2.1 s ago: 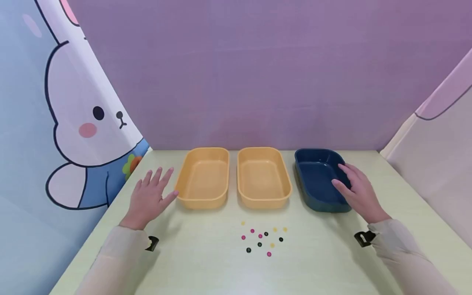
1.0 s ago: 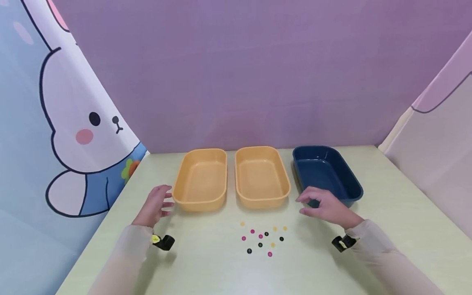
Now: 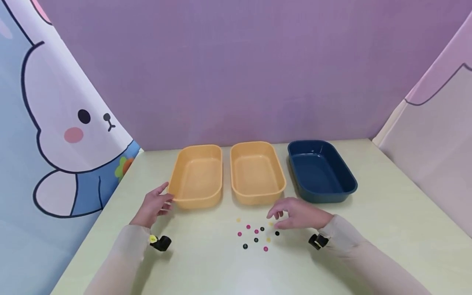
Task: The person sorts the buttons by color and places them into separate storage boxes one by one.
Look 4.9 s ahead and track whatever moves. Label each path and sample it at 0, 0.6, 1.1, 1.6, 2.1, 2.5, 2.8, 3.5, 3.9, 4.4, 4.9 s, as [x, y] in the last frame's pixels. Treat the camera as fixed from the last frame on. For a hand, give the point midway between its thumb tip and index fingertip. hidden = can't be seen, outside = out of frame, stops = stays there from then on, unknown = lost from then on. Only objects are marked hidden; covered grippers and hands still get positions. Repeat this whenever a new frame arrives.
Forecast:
right hand: [271, 224] [264, 237] [265, 246] [265, 249] [265, 250] [266, 251] [264, 252] [263, 253] [263, 251] [261, 249] [266, 248]

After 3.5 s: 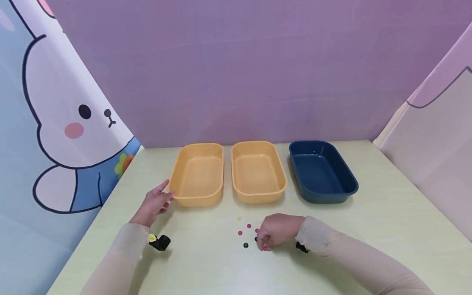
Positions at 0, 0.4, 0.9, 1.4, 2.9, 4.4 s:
small pink button: [265, 247] [265, 246] [265, 246] [264, 244] [260, 213] [224, 182]
right hand: [264, 250] [263, 249] [262, 247] [266, 246] [261, 216] [225, 183]

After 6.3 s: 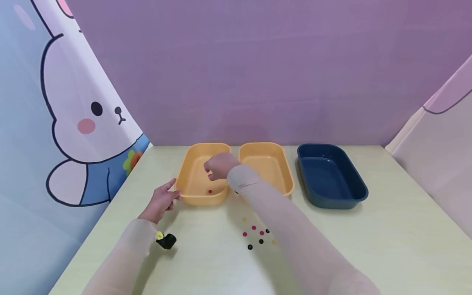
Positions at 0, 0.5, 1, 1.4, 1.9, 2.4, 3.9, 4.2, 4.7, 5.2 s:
right hand: [208, 175] [209, 184] [231, 216] [256, 224] [264, 228] [261, 233] stops

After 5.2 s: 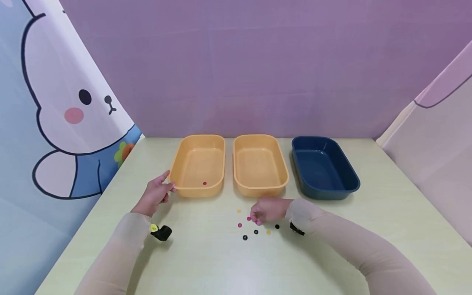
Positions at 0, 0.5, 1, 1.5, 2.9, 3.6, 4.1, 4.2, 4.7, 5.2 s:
small pink button: [257, 222] [258, 217] [254, 212] [243, 210] [216, 177] [206, 171] [204, 166] [203, 165] [200, 167] [212, 183]
right hand: [255, 225] [258, 218] [255, 213] [243, 211] [216, 178] [205, 172] [204, 166] stops

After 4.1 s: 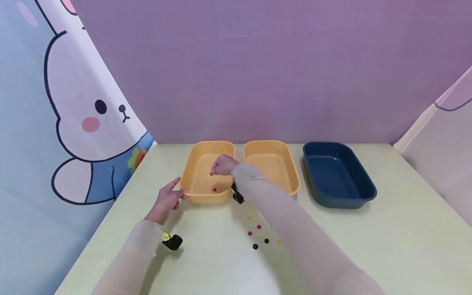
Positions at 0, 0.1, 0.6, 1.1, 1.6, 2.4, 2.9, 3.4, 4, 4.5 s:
small pink button: [212, 174] [211, 173] [208, 175] [219, 190] stops
right hand: [211, 174] [211, 173] [208, 175] [210, 174] [217, 177] [250, 208] [263, 227] stops

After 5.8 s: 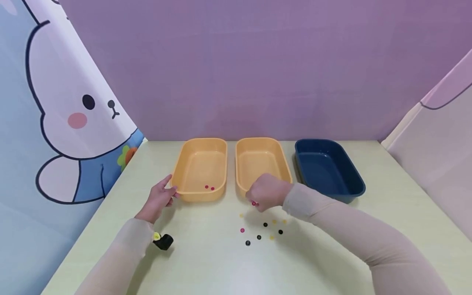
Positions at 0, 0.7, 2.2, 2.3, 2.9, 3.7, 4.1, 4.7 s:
small pink button: [254, 203] [246, 186] [210, 157] [208, 156] [207, 158] [207, 178] stops
right hand: [255, 204] [247, 187] [211, 161] [210, 159] [207, 160] [219, 170] [224, 187] [234, 203]

